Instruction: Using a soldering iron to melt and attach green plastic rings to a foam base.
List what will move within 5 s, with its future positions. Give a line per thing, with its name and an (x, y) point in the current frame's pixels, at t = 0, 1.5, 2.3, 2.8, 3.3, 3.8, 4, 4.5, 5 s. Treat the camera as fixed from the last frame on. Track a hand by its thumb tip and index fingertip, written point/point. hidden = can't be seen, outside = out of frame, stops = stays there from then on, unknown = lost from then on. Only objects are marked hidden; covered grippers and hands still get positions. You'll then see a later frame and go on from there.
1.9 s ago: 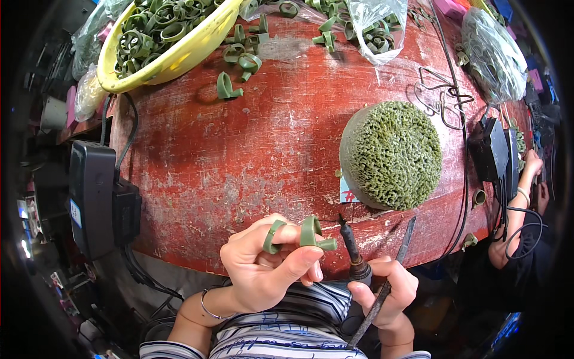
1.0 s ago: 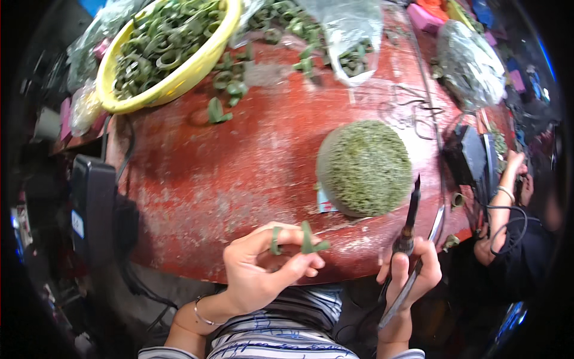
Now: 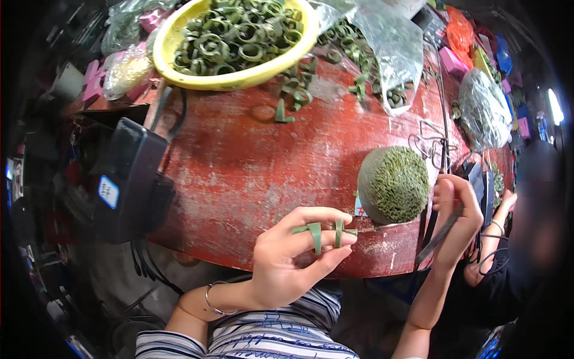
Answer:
flat metal scraping knife: (446, 229) (432, 254) (449, 265) (458, 276) (424, 251) (376, 169) (323, 124) (377, 204) (434, 227)
pair of green plastic rings: (326, 236) (300, 189) (303, 193) (310, 194) (296, 186) (271, 162) (251, 159) (249, 175) (283, 175)
green plastic ring: hidden (340, 223) (359, 228) (365, 232) (362, 224) (285, 181) (280, 185) (267, 197) (303, 206)
green plastic ring: (283, 112) (283, 112) (283, 112) (283, 112) (283, 112) (283, 112) (289, 125) (317, 179) (348, 191)
left hand: (341, 252)/(346, 239) (335, 235)/(353, 199) (371, 259)/(371, 209) (369, 268)/(385, 206) (371, 265)/(367, 194) (302, 188)/(315, 165) (286, 171)/(295, 156) (322, 221)/(317, 148) (344, 231)/(353, 175)
right hand: (443, 181)/(444, 180) (446, 296)/(417, 186) (443, 267)/(434, 237) (453, 277)/(433, 254) (390, 243)/(396, 224) (345, 135)/(342, 120) (312, 104)/(319, 97) (332, 203)/(328, 202) (421, 217)/(415, 183)

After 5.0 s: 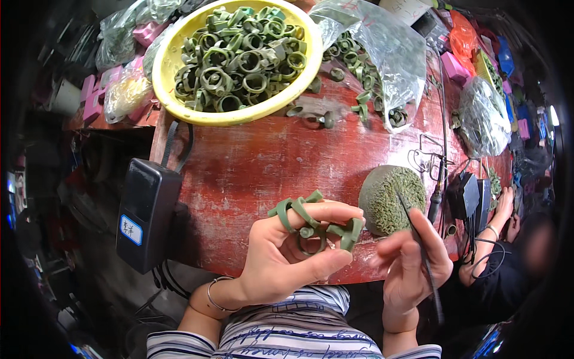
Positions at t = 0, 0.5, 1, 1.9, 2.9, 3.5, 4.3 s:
flat metal scraping knife: (422, 254) (439, 262) (335, 133) (404, 257) (417, 291) (416, 299) (416, 260)
pair of green plastic rings: (293, 213) (303, 208) (263, 192) (284, 227) (301, 223) (304, 224) (309, 211)
green plastic ring: (311, 239) (317, 231) (312, 240) (302, 257) (315, 255) (321, 254) hidden
green plastic ring: (326, 120) (326, 120) (325, 117) (360, 245) (366, 251) (371, 250) (361, 232)
left hand: (345, 260)/(354, 211) (339, 250)/(353, 214) (286, 199)/(296, 199) (353, 264)/(355, 217) (368, 271)/(368, 230) (369, 270)/(373, 228) (360, 257)/(362, 209)
right hand: (412, 245)/(410, 212) (425, 254)/(407, 239) (329, 114)/(339, 105) (362, 266)/(370, 224) (376, 284)/(385, 265) (375, 291)/(389, 269) (392, 234)/(392, 217)

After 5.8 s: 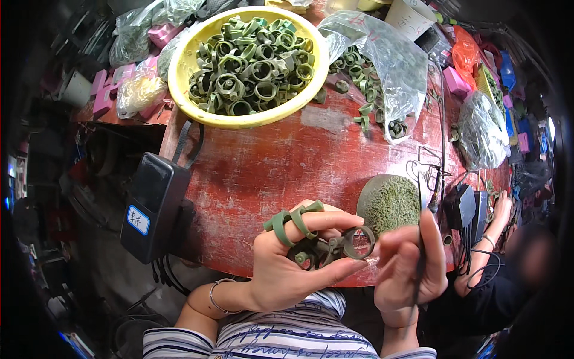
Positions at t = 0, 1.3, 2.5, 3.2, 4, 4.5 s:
flat metal scraping knife: (422, 251) (426, 278) (443, 287) (390, 312) (445, 280) (380, 248)
pair of green plastic rings: (291, 224) (322, 216) (311, 209) (325, 217) (322, 218) (273, 179)
green plastic ring: hidden hidden (351, 229) (366, 244) (366, 245) (306, 191)
left hand: (358, 262)/(359, 219) (358, 260)/(366, 226) (342, 232)/(357, 218) (362, 250)/(359, 244) (362, 253)/(365, 236) (297, 199)/(316, 166)
right hand: (398, 247)/(418, 212) (407, 267)/(407, 245) (401, 294)/(399, 259) (352, 329)/(363, 299) (439, 284)/(415, 255) (357, 218)/(363, 203)

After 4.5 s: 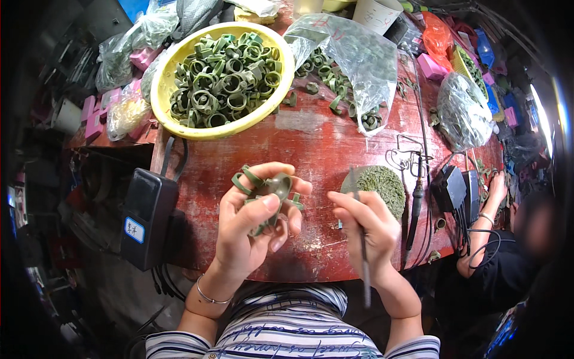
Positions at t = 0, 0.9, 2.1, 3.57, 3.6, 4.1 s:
flat metal scraping knife: (362, 238) (391, 250) (430, 265) (435, 280) stops
pair of green plastic rings: (247, 180) (292, 203) (303, 213) (318, 222) stops
green plastic ring: hidden (362, 243) (347, 233) (362, 242) stops
left hand: (269, 197)/(286, 165) (335, 257)/(339, 213) (346, 246)/(354, 221) (354, 254)/(362, 233) (355, 255)/(365, 233) (353, 245)/(363, 231)
right hand: (336, 211)/(340, 196) (367, 230)/(363, 214) (419, 264)/(416, 228) (419, 277)/(388, 257) (418, 277)/(389, 257) (433, 283)/(405, 262)

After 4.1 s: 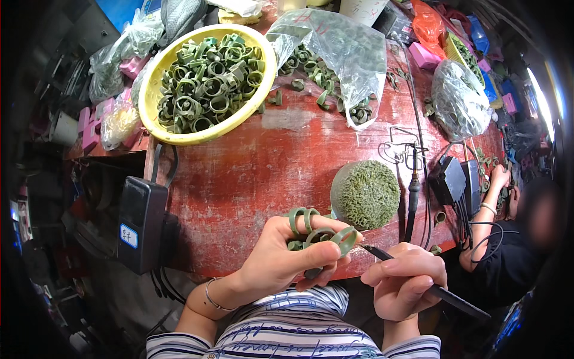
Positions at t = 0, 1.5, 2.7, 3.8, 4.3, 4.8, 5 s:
flat metal scraping knife: (424, 283) (362, 135) (361, 140) (391, 252) (384, 256) (401, 270) (400, 275)
pair of green plastic rings: (301, 220) (268, 194) hidden (247, 213) (264, 218) (273, 221) (271, 223)
green plastic ring: (344, 241) (302, 212) hidden hidden hidden hidden hidden
green plastic ring: hidden hidden hidden (332, 233) (329, 242) (337, 246) (336, 249)
left hand: (338, 245)/(351, 230) (296, 227)/(311, 193) unknown
right hand: (422, 287)/(392, 263) (361, 116)/(367, 112) (357, 115)/(362, 113) (346, 230)/(350, 208) (340, 241)/(339, 222) (366, 276)/(356, 249) (353, 275)/(350, 251)

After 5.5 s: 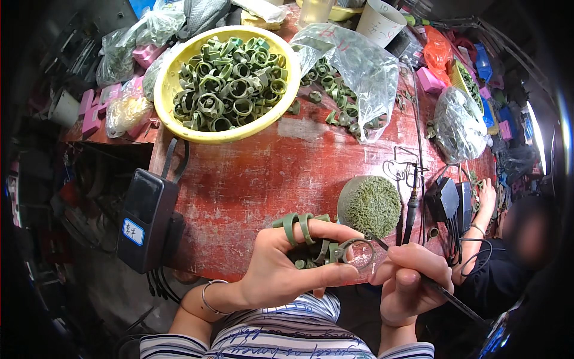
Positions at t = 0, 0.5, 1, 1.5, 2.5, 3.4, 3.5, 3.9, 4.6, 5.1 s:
flat metal scraping knife: (428, 280) (411, 288) (419, 287) (424, 285) (391, 280) (391, 268) (394, 267) (408, 250) (408, 273) (407, 275)
pair of green plastic rings: (298, 228) (293, 232) (282, 236) (270, 239) (292, 242) hidden hidden hidden hidden hidden
green plastic ring: (358, 254) (358, 252) (352, 246) (348, 245) (363, 253) (360, 239) (364, 239) (383, 217) (386, 245) (389, 249)
left hand: (354, 274)/(358, 236) (352, 268)/(355, 230) (348, 266)/(351, 226) (344, 263)/(341, 221) (348, 263)/(358, 227) (252, 50)/(229, 34) (247, 46)/(224, 27) (451, 349)/(461, 343) unknown
right hand: (387, 267)/(387, 252) (364, 275)/(372, 254) (391, 280)/(393, 257) (405, 275)/(397, 253) (341, 272)/(368, 257) (358, 248)/(366, 247) (364, 249)/(370, 248) (391, 222)/(385, 227) (396, 255)/(386, 252) (399, 257)/(391, 253)

